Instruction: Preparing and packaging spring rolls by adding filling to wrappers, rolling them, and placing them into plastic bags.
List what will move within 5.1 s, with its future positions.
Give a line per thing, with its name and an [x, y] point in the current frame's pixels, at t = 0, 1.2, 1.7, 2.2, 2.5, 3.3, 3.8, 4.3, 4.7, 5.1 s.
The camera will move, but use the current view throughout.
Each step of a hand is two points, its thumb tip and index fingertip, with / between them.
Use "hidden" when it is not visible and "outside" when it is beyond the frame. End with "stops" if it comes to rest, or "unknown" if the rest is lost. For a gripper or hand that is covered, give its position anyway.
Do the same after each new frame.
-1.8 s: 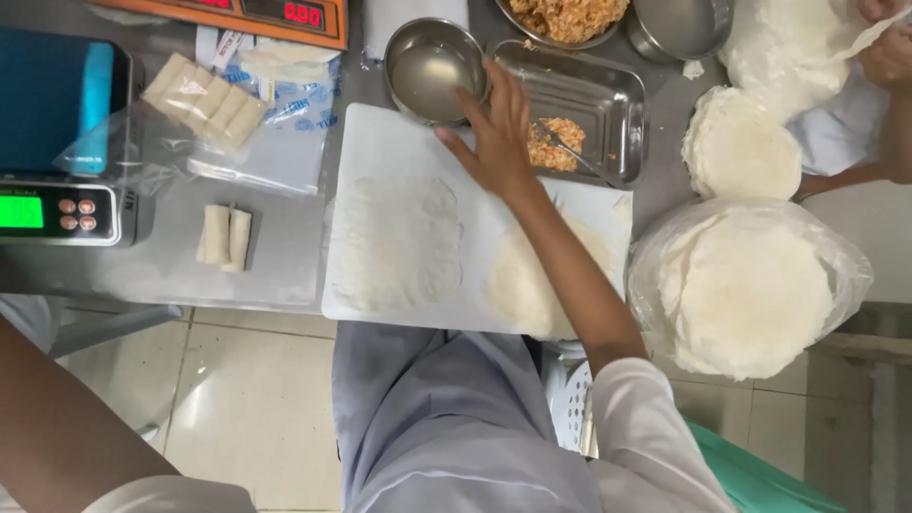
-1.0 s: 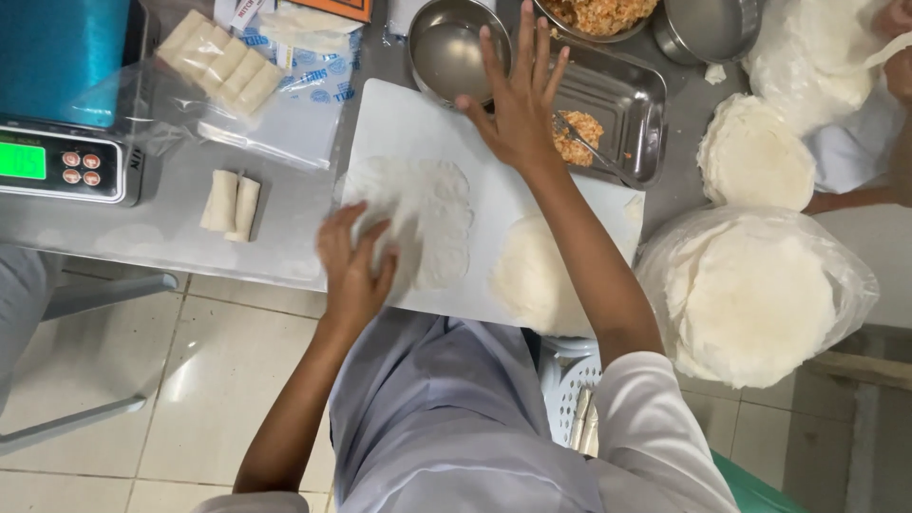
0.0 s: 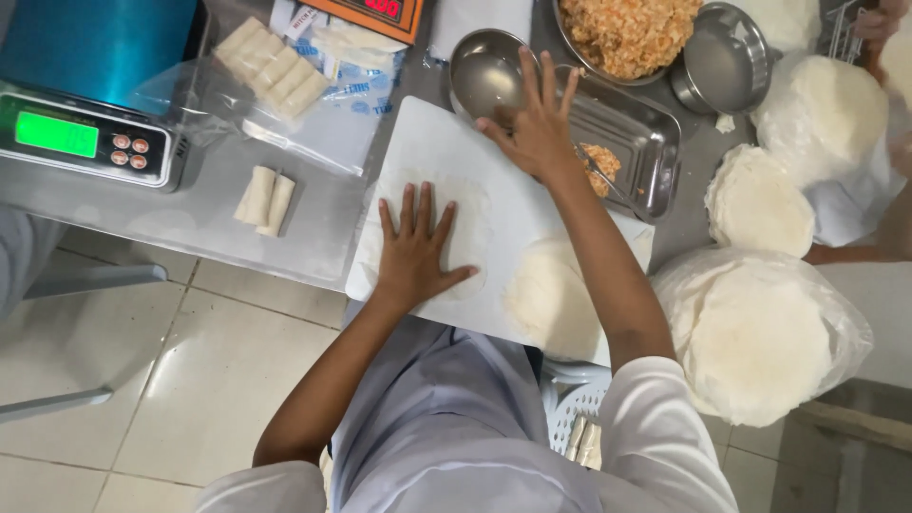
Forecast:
metal fork: [606, 178] [606, 178] [606, 178] [606, 178] [606, 178] [617, 154] [617, 134] [597, 118] [558, 212] [497, 270]
left hand: [477, 273]/[451, 204] [458, 301]/[450, 228] [423, 288]/[434, 301] [443, 277]/[407, 214] [447, 280]/[406, 212] [448, 277]/[408, 210] [450, 274]/[410, 203] [449, 279]/[416, 217] [434, 290]/[399, 220] [403, 295]/[401, 286]
right hand: [470, 123]/[495, 107] [450, 314]/[448, 252] [480, 122]/[491, 112] [441, 234]/[447, 179] [504, 210]/[518, 185] [622, 155]/[612, 150] [623, 144]/[615, 149] [609, 137]/[600, 132] [572, 219]/[568, 216] [510, 272]/[520, 276]

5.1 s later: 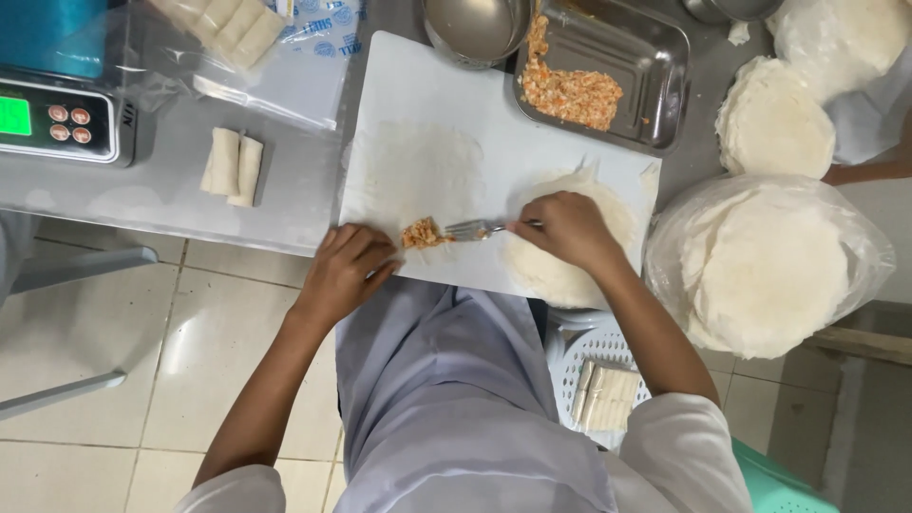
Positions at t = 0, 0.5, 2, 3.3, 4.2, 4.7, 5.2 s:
spring roll wrapper: [420, 190] [420, 190] [419, 190] [414, 163] [422, 160] [421, 170] [422, 173]
metal fork: [493, 228] [480, 213] [618, 116] stops
left hand: [396, 263]/[393, 253] [393, 256]/[393, 257] [376, 202]/[382, 199] [395, 204]/[402, 202] [428, 214]/[423, 190] [432, 215]/[428, 181] [428, 218]/[422, 193]
right hand: [508, 228]/[518, 232] [503, 221]/[511, 227] [463, 215]/[454, 203] [424, 208]/[415, 187] [441, 164]/[442, 101] [415, 174]/[403, 124] [418, 176]/[413, 120]

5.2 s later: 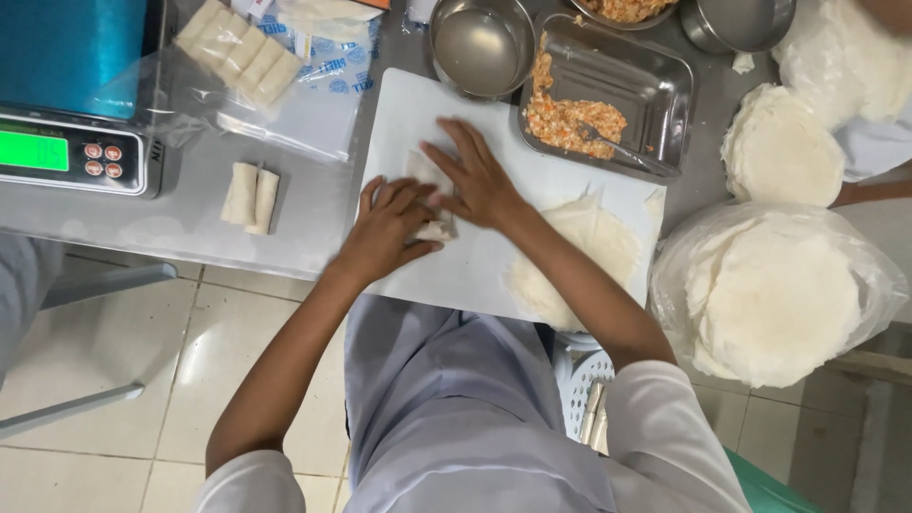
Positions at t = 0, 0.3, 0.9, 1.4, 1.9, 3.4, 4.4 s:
spring roll wrapper: [430, 202] [430, 198] [429, 192] [429, 179] [429, 171] [404, 195] [288, 197]
left hand: [435, 247]/[430, 222] [418, 234]/[425, 220] [417, 212]/[419, 205] [411, 191]/[413, 188] [408, 162]/[407, 165] [386, 179]/[402, 171] [509, 295]/[480, 229]
right hand: [426, 208]/[421, 154] [437, 234]/[431, 223] [437, 212]/[431, 208] [442, 199]/[433, 195] [447, 180]/[434, 176] [438, 256]/[428, 224] [649, 277]/[648, 273]

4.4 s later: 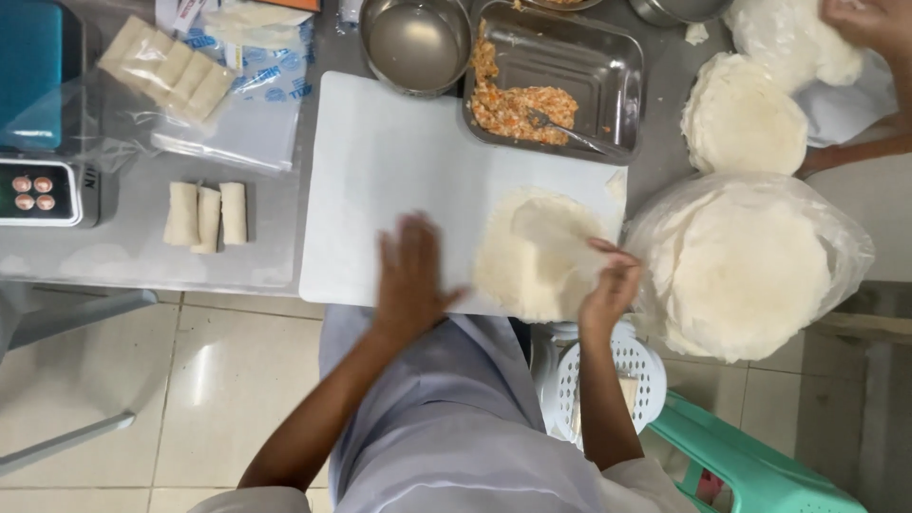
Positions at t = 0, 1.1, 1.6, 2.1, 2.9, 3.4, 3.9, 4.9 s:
spring roll wrapper: [559, 245] [416, 215] [390, 223] stops
metal fork: [570, 133] [570, 133] [570, 133] [570, 133] [568, 129] [568, 112] [562, 93] [546, 89]
left hand: [471, 292]/[433, 228] [354, 222]/[380, 211] [325, 293]/[341, 279] [376, 246]/[345, 200] [408, 256]/[375, 197] [409, 253]/[377, 189] stops
right hand: [611, 260]/[610, 256] [474, 226]/[470, 219] [410, 154]/[414, 112] [377, 211]/[364, 154] [568, 123]/[579, 113] [572, 117]/[573, 118] [567, 94]/[565, 101] [538, 92]/[537, 104]

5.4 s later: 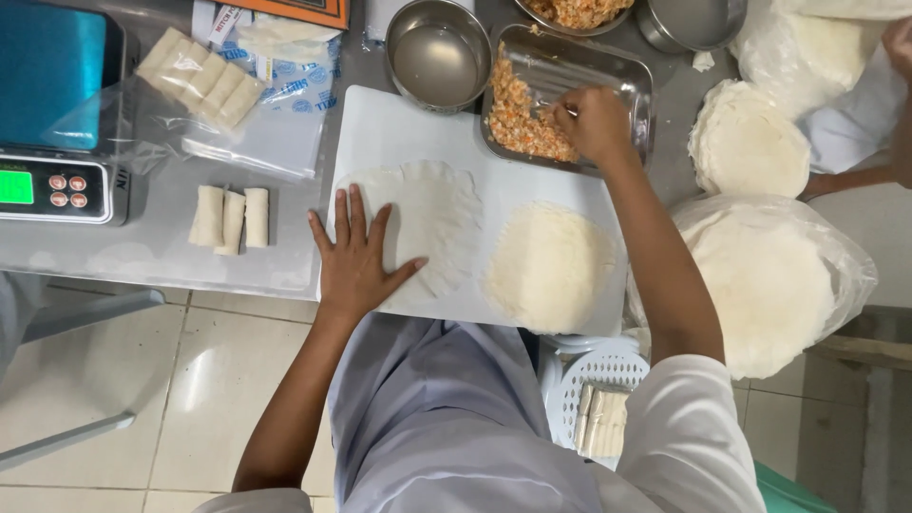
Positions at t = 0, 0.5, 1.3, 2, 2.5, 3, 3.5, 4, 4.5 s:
spring roll wrapper: [412, 229] [412, 229] [412, 229] [412, 229] [412, 229] [412, 229] [406, 211] stops
metal fork: [564, 108] [580, 118] [449, 269] [454, 264] [452, 260] [462, 232] [562, 148] stops
left hand: [425, 261]/[386, 203] [425, 262]/[386, 205] [386, 316]/[380, 290] [383, 301]/[381, 305] [388, 303]/[384, 304] [386, 301]/[384, 305] [392, 243]/[395, 220] [383, 263]/[385, 240] [375, 265]/[378, 249]
right hand: [559, 103]/[558, 113] [570, 120]/[571, 129] [473, 268]/[451, 262] [484, 267]/[463, 264] [479, 264]/[473, 263] [485, 246]/[484, 246] [504, 187]/[505, 162] [433, 261]/[421, 241] [442, 264]/[429, 248]

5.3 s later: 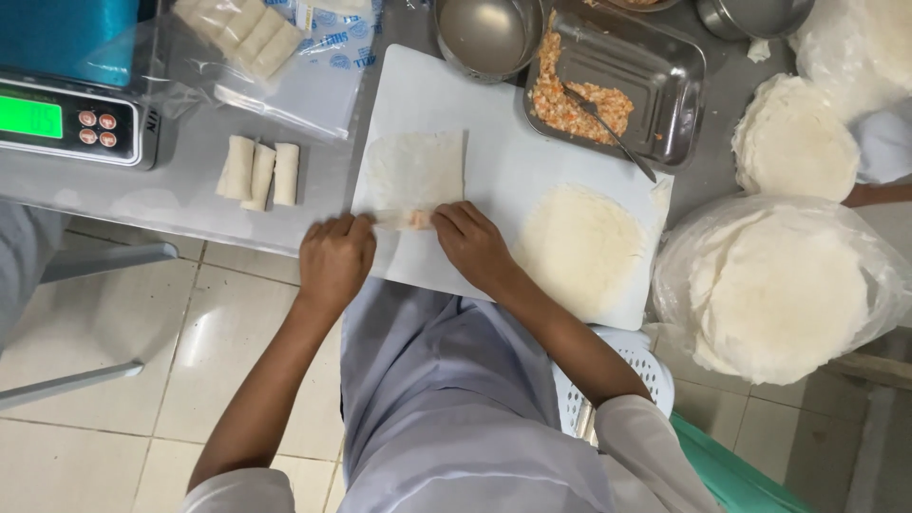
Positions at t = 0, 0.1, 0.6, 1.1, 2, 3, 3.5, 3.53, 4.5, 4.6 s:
spring roll wrapper: [416, 185] [420, 184] [435, 178] [436, 181] [438, 181] [438, 164] [438, 158] [438, 158] [434, 135] [435, 132]
left hand: [363, 230]/[371, 222] [383, 225]/[393, 216] [430, 221]/[443, 213] [439, 231]/[445, 218] [449, 236]/[444, 210] [418, 179]/[418, 181] [424, 172]/[425, 166] [422, 168]/[422, 164] [416, 130]/[416, 126] [425, 136]/[418, 122]
right hand: [439, 220]/[432, 219] [439, 222]/[432, 217] [461, 74]/[486, 49] [447, 186]/[442, 134] [437, 202]/[432, 136] [449, 180]/[446, 180] [450, 174]/[441, 166] [452, 171]/[443, 164] [453, 135]/[440, 127] [449, 140]/[444, 122]

